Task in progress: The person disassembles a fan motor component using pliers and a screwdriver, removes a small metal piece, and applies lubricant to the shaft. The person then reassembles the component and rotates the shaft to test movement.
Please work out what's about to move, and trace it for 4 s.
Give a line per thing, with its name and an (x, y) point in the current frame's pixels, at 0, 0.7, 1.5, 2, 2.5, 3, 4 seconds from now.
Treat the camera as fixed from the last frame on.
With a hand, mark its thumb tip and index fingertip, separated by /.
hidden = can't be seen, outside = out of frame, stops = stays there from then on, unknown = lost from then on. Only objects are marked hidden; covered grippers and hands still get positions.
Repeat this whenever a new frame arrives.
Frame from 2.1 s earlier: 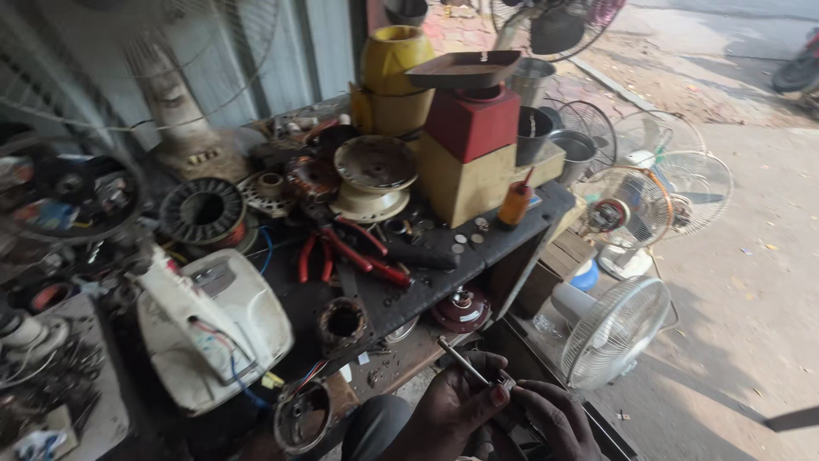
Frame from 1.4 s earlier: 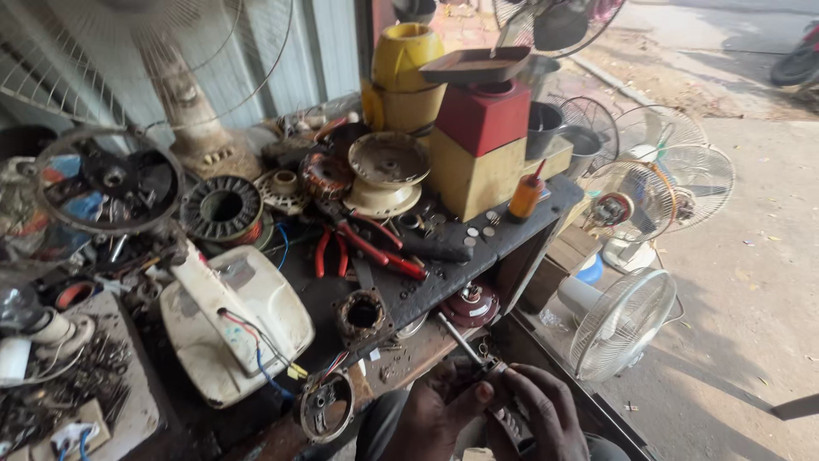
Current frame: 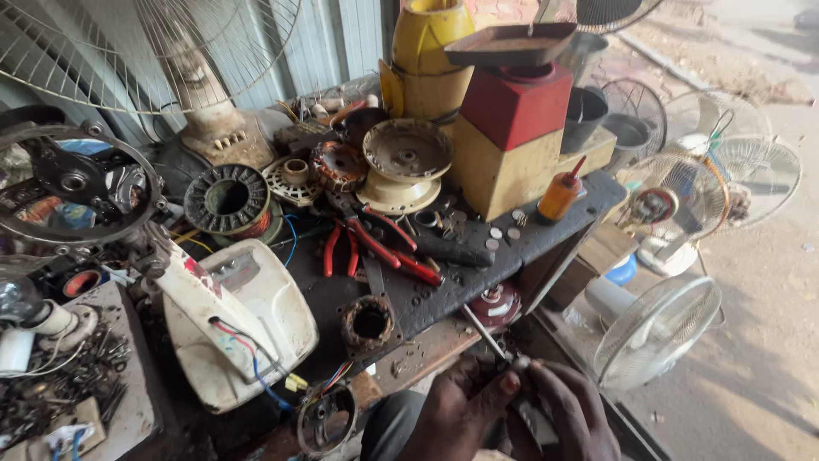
metal rotor with shaft: (520, 378) (462, 406) (446, 435) (323, 456) (397, 432) (369, 428) (397, 451)
orange oil bottle with red nozzle: (559, 195) (559, 195) (559, 195) (559, 195) (559, 195) (559, 195) (525, 190)
cream table fan stand with motor housing: (224, 311) (224, 311) (234, 324) (231, 328) (232, 321) stops
left hand: (510, 380)/(520, 366) outside/(383, 410) (241, 407)/(197, 379) (248, 406)/(197, 378) outside/(262, 458) (365, 446)/(367, 412) (397, 460)/(391, 433)
right hand: (508, 412)/(532, 366) (461, 414)/(470, 375) outside/(461, 413) outside/(322, 442) outside/(411, 412) (444, 442)/(452, 367) (513, 208)/(531, 174)

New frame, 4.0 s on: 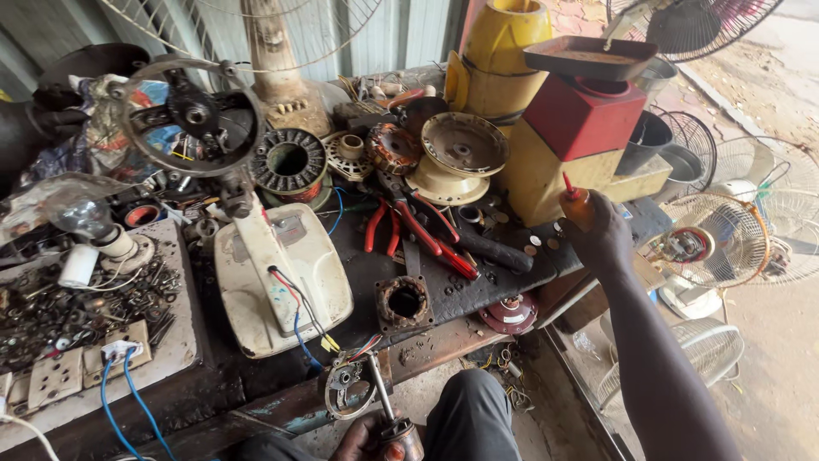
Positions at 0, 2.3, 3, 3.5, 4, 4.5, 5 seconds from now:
metal rotor with shaft: (399, 439) (358, 384) (356, 412) (363, 432) (366, 442) stops
orange oil bottle with red nozzle: (578, 207) (392, 349) (376, 352) (367, 345) (370, 336) stops
left hand: (399, 448)/(395, 420) (345, 377)/(355, 359) (345, 427)/(359, 399) (353, 434)/(372, 411) (361, 445)/(377, 419) (357, 447)/(378, 429) (353, 448)/(377, 428)
right hand: (561, 223)/(588, 192) (426, 360)/(403, 323) (421, 377)/(389, 324) (412, 372)/(373, 317) (421, 356)/(377, 313) (423, 350)/(382, 313) (424, 358)/(380, 318)

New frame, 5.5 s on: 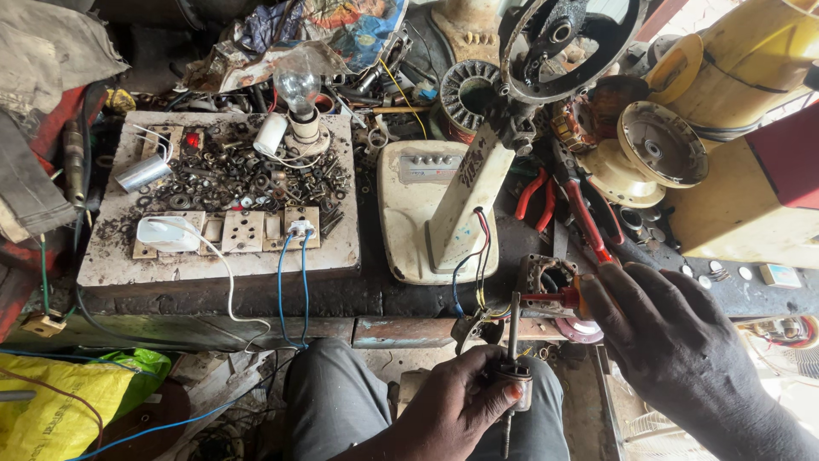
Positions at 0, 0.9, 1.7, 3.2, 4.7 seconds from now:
orange oil bottle with red nozzle: (585, 297) (585, 302) (561, 349) (566, 340) (752, 291)
right hand: (612, 329)/(594, 279) (618, 332)/(588, 283) (601, 370)/(570, 323) (602, 356)/(567, 319) (747, 291)/(738, 301)

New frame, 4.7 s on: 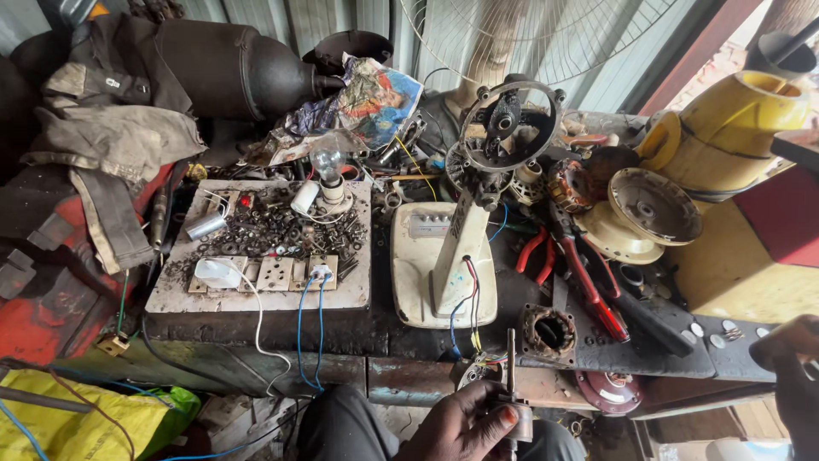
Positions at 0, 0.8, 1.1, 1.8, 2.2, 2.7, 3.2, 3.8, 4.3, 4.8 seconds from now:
metal rotor with shaft: (514, 417) (510, 407) (513, 411) (512, 411) (510, 412) (508, 415) (509, 417) (493, 425) (470, 432) (460, 420)
orange oil bottle with red nozzle: (776, 351) (612, 167) (598, 165) (589, 141) (579, 138) (566, 122) (564, 122) hidden hidden (720, 242)
left hand: (514, 411)/(521, 409) (500, 402)/(507, 389) (513, 388)/(523, 393) (513, 387)/(520, 396) (513, 389)/(520, 398) (511, 390)/(518, 399) (510, 391)/(519, 399) (489, 428)/(497, 413) (466, 432)/(481, 422) (454, 420)/(463, 407)
right hand: (770, 350)/(763, 362) (599, 205)/(618, 142) (571, 208)/(600, 134) (567, 190)/(587, 112) (562, 187)/(584, 124) (589, 163)/(577, 107) (585, 159)/(586, 108) (534, 182)/(552, 137) (509, 197)/(544, 171) (691, 272)/(733, 211)

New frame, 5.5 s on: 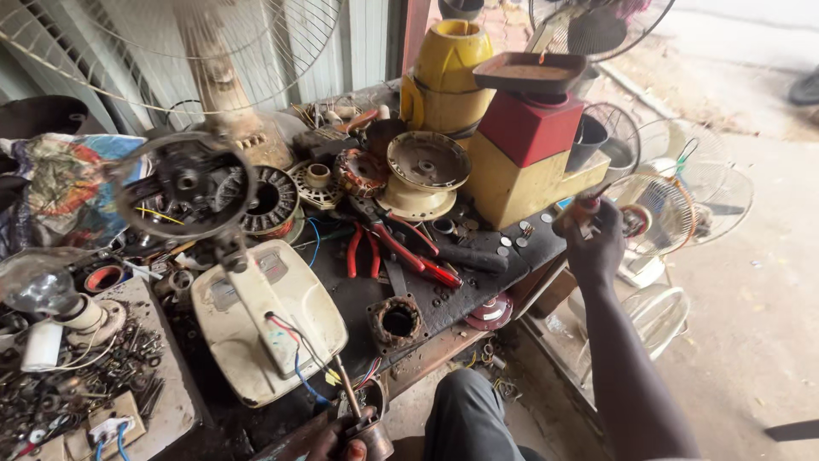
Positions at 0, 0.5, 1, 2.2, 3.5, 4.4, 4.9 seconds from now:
metal rotor with shaft: (366, 435) (367, 375) (304, 334) (187, 300) (170, 276) (179, 210) (197, 228)
orange oil bottle with red nozzle: (578, 215) (544, 234) stops
cream table fan stand with motor housing: (262, 314) (262, 314) (262, 314) (230, 347) (252, 340) (239, 366) (229, 374)
left hand: (358, 404)/(352, 405) (354, 396)/(357, 379) (251, 363)/(301, 319) (88, 210)/(90, 166) (110, 208)/(191, 169) (92, 241)/(137, 176) (81, 254)/(153, 185)
right hand: (567, 221)/(597, 200) (462, 303)/(493, 260) (293, 374)/(282, 340) (158, 354)/(71, 340) (152, 337)/(49, 342) (162, 265)/(123, 228) (408, 369)/(400, 291)

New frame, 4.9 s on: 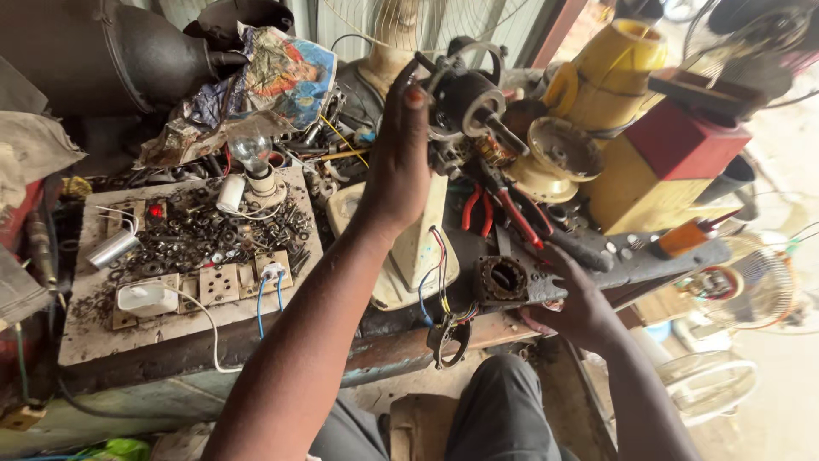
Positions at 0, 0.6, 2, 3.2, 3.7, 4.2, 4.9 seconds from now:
cream table fan stand with motor housing: (412, 243) (441, 249) stops
square motor stator with windings: (503, 279) (509, 285) (542, 314) (564, 163) (534, 130) (520, 120) (506, 104)
round metal motor end cover: (449, 342) (440, 313) hidden (458, 335) (451, 296) (442, 279) (432, 262)
left hand: (407, 95)/(425, 67) (497, 341)/(484, 299) (551, 421)/(493, 276) (497, 186)/(584, 118) (490, 159)/(568, 89) (478, 142)/(549, 69) (464, 133)/(525, 59)
right hand: (525, 310)/(543, 241) (518, 317)/(514, 245) (585, 298)/(584, 260) (537, 205)/(608, 112) (508, 176)/(569, 84) (496, 169)/(549, 74) (490, 157)/(537, 61)

